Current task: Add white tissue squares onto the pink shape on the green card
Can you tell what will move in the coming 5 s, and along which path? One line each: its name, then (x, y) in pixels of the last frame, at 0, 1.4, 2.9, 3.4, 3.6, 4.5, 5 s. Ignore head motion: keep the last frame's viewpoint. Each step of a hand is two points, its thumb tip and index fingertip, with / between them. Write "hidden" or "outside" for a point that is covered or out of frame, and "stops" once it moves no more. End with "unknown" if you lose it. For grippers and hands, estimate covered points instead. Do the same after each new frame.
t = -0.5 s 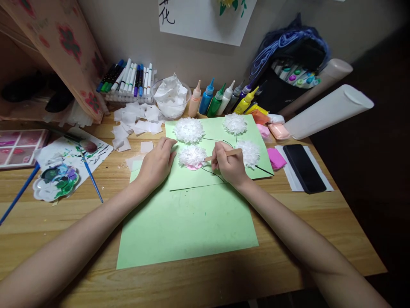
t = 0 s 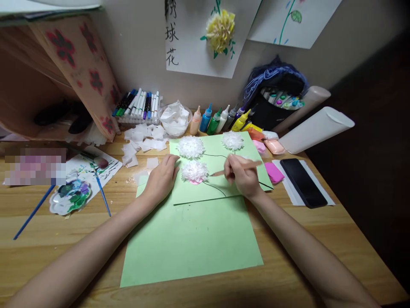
wooden stick tool: (236, 169) (231, 185) (232, 180) (229, 180) (226, 179) (242, 195) (240, 190)
white tissue square: (152, 163) (209, 186) (206, 179) (206, 178) (205, 177) hidden hidden
white tissue square: (140, 177) (140, 177) (140, 177) (140, 177) (140, 177) (154, 168) (158, 175)
left hand: (177, 168)/(180, 161) (203, 180)/(202, 182) (177, 165)/(184, 164) (177, 165)/(184, 164) (177, 165)/(184, 164) (150, 161)/(156, 159) (159, 173)/(154, 174)
right hand: (228, 157)/(227, 176) (225, 176)/(219, 186) (230, 169)/(224, 185) (224, 169)/(220, 183) (222, 169)/(218, 183) (237, 182)/(229, 196) (239, 178)/(229, 192)

